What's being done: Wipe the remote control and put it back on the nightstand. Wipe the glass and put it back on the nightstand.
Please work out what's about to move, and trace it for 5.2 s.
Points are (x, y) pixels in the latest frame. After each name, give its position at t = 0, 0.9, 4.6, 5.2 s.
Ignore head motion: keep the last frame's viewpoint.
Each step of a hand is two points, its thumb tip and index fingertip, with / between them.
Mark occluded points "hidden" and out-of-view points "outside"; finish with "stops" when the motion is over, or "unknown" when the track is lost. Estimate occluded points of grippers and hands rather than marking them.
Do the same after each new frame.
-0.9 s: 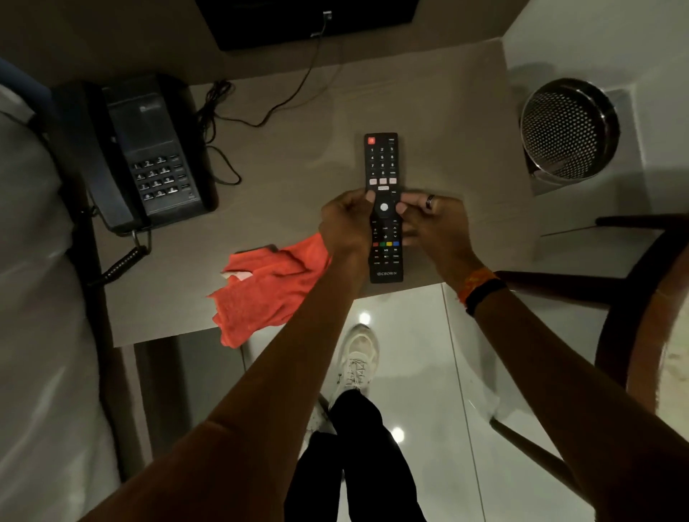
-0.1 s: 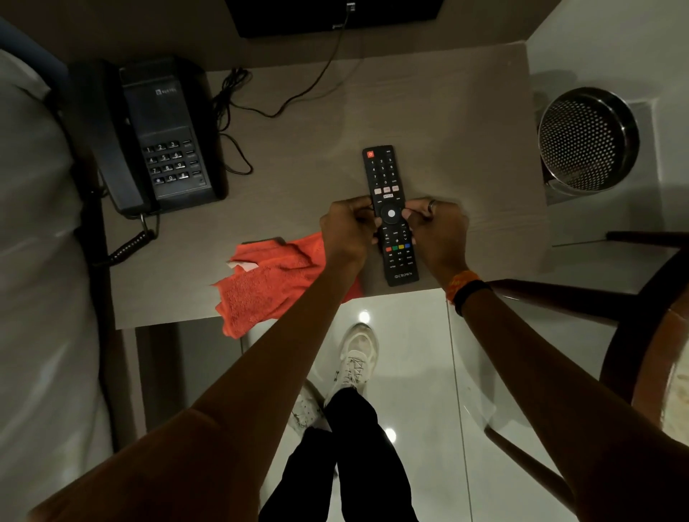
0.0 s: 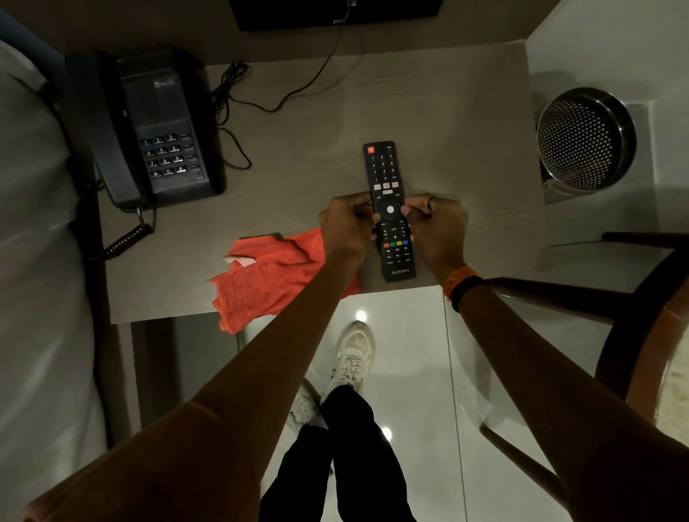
left hand: (371, 217)/(369, 200) (275, 294)/(275, 255) unknown
right hand: (407, 206)/(409, 203) (303, 282)/(289, 262) unknown

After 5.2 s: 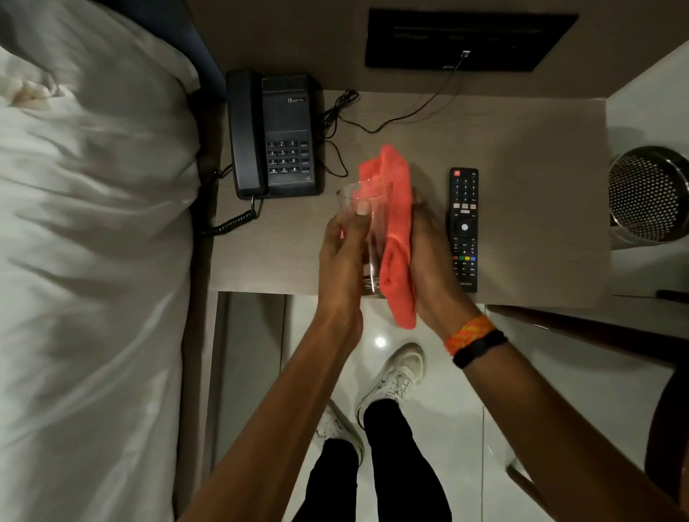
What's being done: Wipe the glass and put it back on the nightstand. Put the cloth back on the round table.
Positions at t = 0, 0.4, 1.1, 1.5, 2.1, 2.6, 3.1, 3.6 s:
orange-red cloth: hidden (376, 297) (380, 248) (405, 229) (405, 229) (400, 234) (469, 292) outside
clear drinking glass: (366, 235) (327, 235) (377, 242) (502, 169) (548, 98) stops
left hand: (363, 205)/(368, 211) (339, 216)/(323, 225) (384, 230)/(383, 234) (485, 158)/(508, 171) (484, 171)/(488, 174) (380, 255)/(407, 221) (429, 274)/(451, 260) outside

